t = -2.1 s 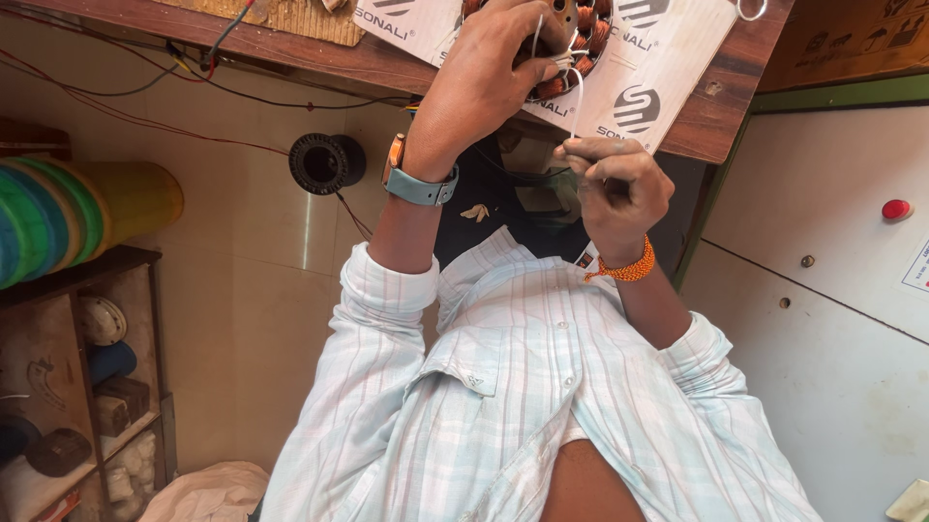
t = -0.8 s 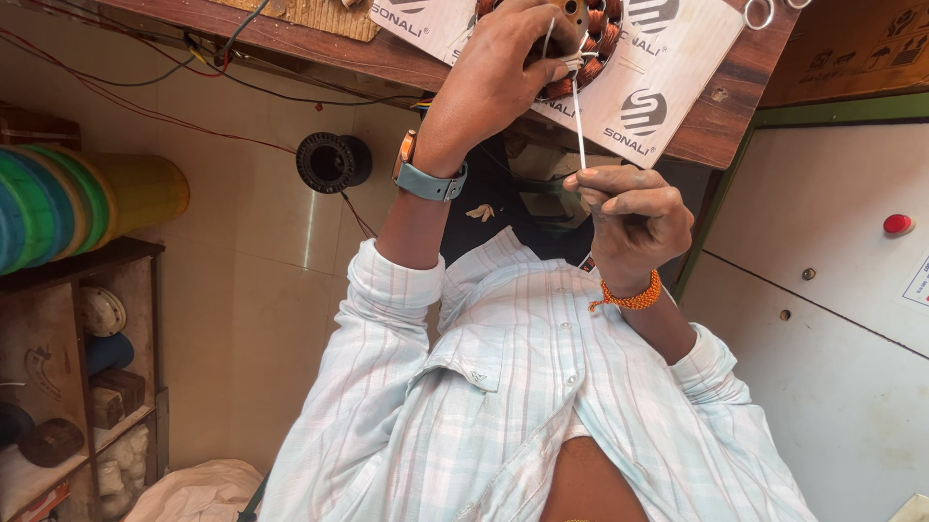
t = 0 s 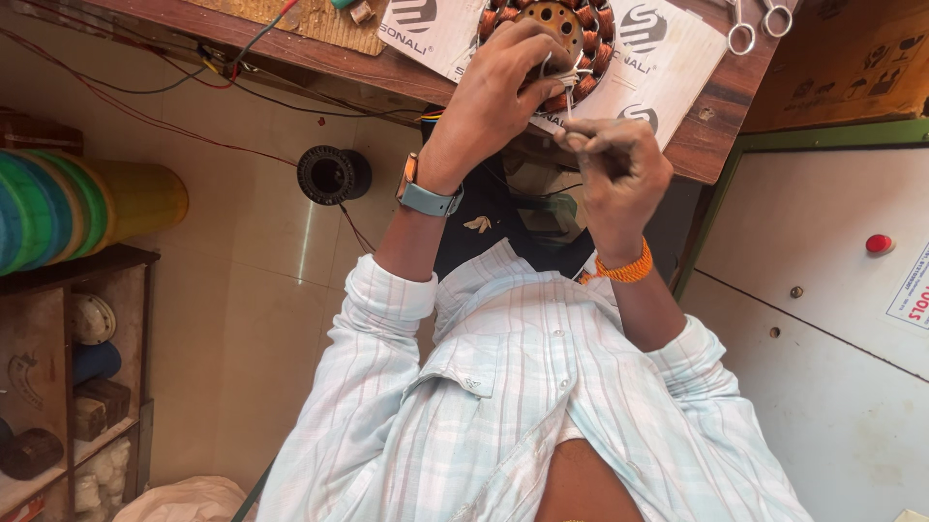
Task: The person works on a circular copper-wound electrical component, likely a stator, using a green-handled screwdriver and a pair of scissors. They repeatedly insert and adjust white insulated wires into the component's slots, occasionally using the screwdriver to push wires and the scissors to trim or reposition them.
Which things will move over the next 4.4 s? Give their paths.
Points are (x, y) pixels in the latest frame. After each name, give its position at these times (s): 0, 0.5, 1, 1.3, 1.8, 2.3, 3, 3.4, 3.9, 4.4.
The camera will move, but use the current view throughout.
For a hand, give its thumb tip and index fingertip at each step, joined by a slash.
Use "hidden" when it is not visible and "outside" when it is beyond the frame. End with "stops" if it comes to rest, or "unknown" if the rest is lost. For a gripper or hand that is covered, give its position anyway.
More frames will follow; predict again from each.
round copper-wound stator: (549, 41) (556, 35) (534, 23) (532, 20) (536, 22) (536, 32) (538, 25) (532, 19) (534, 21) (537, 29)
white tying cord: (569, 101) (567, 96) (558, 56) (548, 41) (550, 44) (540, 42) (541, 55) (547, 63) (546, 59) (556, 63)
left hand: (564, 83)/(563, 58) (505, 92)/(504, 79) (538, 97)/(537, 68) (557, 70)/(547, 49) (559, 79)/(551, 52) (545, 92)/(545, 60) (559, 105)/(561, 88) (548, 80)/(543, 66) stops
right hand: (580, 135)/(594, 144) (558, 139)/(570, 149) (578, 52)/(594, 56) (565, 37)/(583, 39) (624, 11)/outside (576, 29)/(562, 11) (566, 32)/(554, 15) (559, 53)/(561, 36) (561, 49)/(561, 18) (573, 35)/(567, 35)

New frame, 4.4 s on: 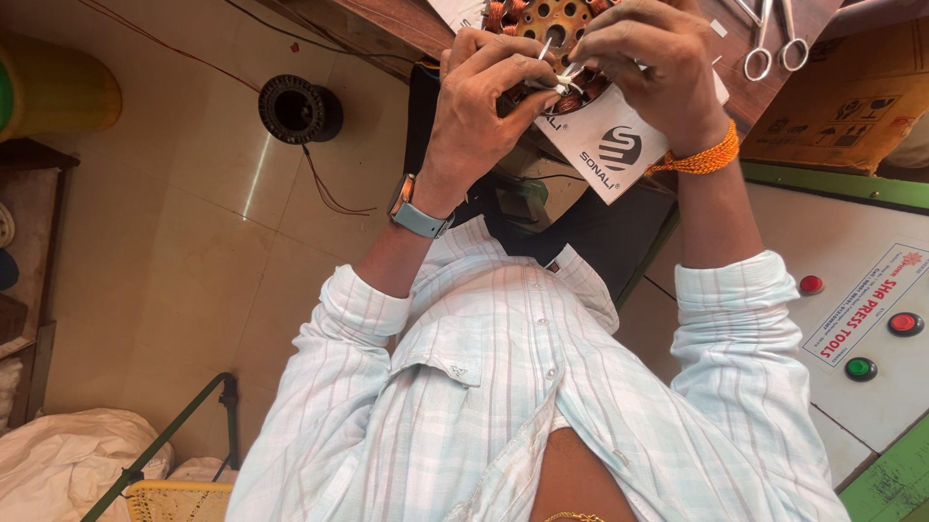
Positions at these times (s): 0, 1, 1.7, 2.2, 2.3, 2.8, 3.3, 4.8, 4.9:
round copper-wound stator: (555, 36) (562, 40) (566, 37) (560, 29) (562, 23) (570, 33) (565, 39) (580, 47) (588, 70)
white tying cord: (565, 78) (561, 90) (563, 90) (570, 77) (571, 75) (593, 66) (586, 75) hidden (604, 92)
left hand: (556, 98)/(549, 77) (559, 102)/(553, 79) (558, 96)/(555, 73) (549, 81)/(556, 58) (549, 81)/(559, 52) (556, 87)/(571, 64) (581, 84)/(574, 71) (583, 99)/(578, 82) (587, 109)/(594, 84)
right hand: (589, 53)/(584, 53) (575, 94)/(572, 83) (573, 78)/(593, 84) (589, 70)/(605, 86) (590, 83)/(601, 95) (613, 42)/(631, 31) (598, 55)/(607, 65) (613, 39)/(620, 64) (682, 29)/(671, 43)

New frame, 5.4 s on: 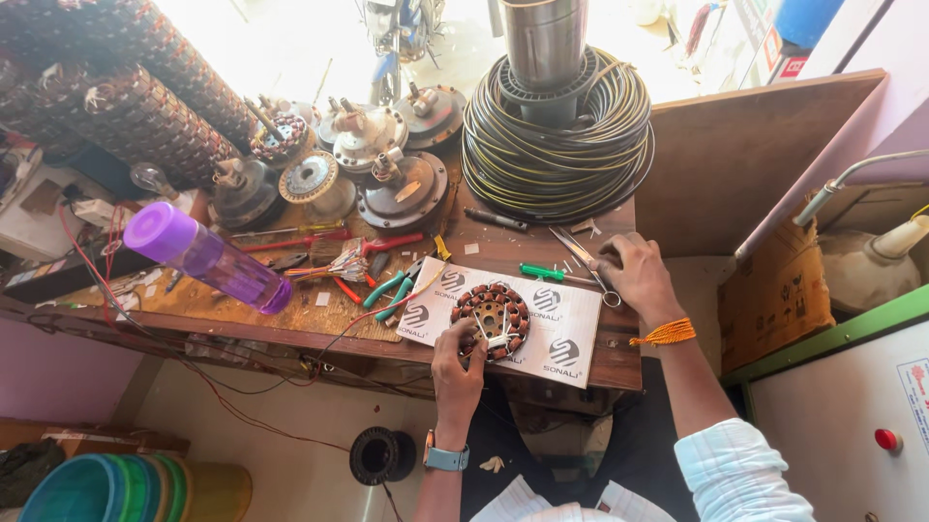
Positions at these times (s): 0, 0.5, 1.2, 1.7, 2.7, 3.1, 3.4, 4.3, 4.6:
round copper-wound stator: (489, 320) (488, 312) (487, 320) (488, 318) (496, 333) (487, 336) (476, 334) (491, 328) (491, 330)
steel scissors: (586, 262) (586, 262) (586, 262) (586, 262) (587, 271) (599, 282) (610, 360) (507, 391) (527, 398)
left hand: (483, 344)/(473, 327) (485, 340)/(480, 326) (486, 342)/(484, 340) (488, 343)/(485, 342) (520, 346)/(503, 338) (502, 330)/(487, 318) (476, 344)/(466, 329) (476, 362)/(476, 353) (454, 358)/(458, 350)
right hand: (595, 267)/(607, 257) (509, 330)/(506, 307) (482, 326)/(490, 322) (492, 323)/(492, 320) (594, 292)/(593, 249) (602, 300)/(603, 301) (608, 365)/(600, 364) (509, 399)/(495, 386) (526, 407)/(513, 391)

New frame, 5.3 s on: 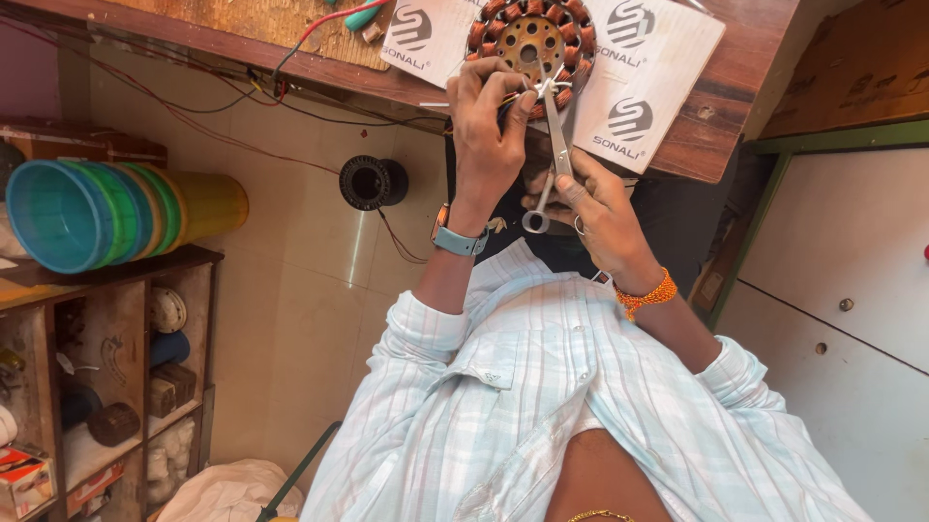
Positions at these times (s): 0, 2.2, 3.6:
left hand: (535, 92)/(522, 86) (545, 129)/(562, 4) (588, 63)/outside
right hand: (558, 174)/(539, 156) outside (676, 23)/(704, 29)

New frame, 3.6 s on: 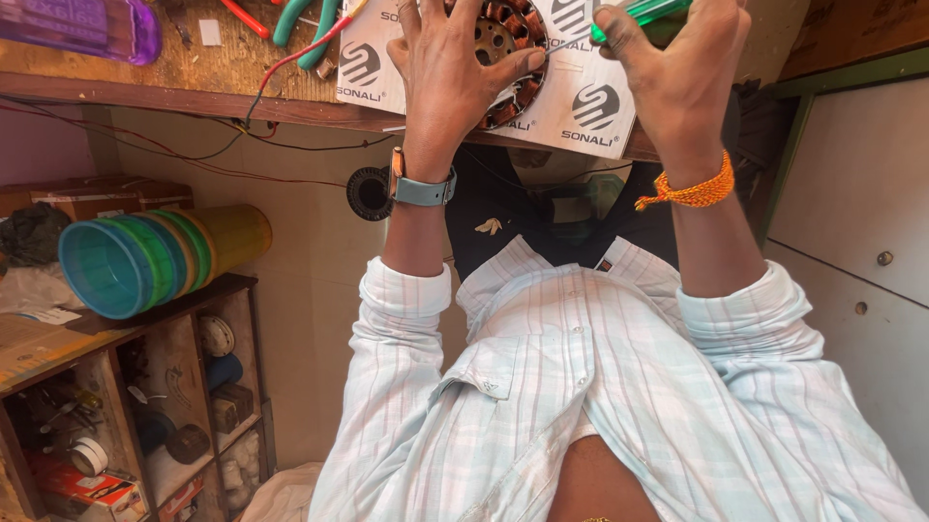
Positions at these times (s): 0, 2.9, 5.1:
round copper-wound stator: (488, 55) (502, 62) (508, 78)
green-handled screwdriver: (639, 15) (657, 94) (643, 11)
left hand: (539, 62)/outside (543, 79)/(510, 45) (525, 53)/(531, 30)
right hand: (605, 13)/(638, 13) (638, 88)/(656, 76) (634, 7)/outside

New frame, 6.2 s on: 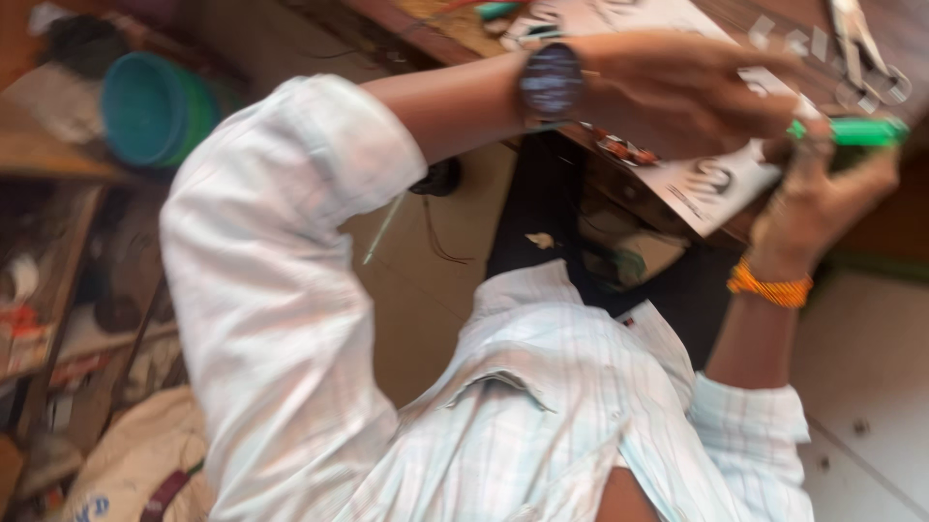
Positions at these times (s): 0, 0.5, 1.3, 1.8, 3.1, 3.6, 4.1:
round copper-wound stator: (631, 123) (642, 111) (631, 114) (641, 121) hidden hidden (660, 115)
green-handled screwdriver: (835, 130) (849, 130) (798, 111) (831, 129) (813, 178) (811, 146) (841, 144)
left hand: (698, 103)/(698, 86) (712, 112)/(704, 71) (706, 115)/(694, 73) (693, 165)/(719, 68) unknown
right hand: (827, 123)/(858, 112) (871, 123)/(873, 117) (814, 108)/(813, 106) (864, 127)/(863, 124) (800, 162)/(806, 173) (823, 133)/(810, 135) (831, 131)/(824, 135)

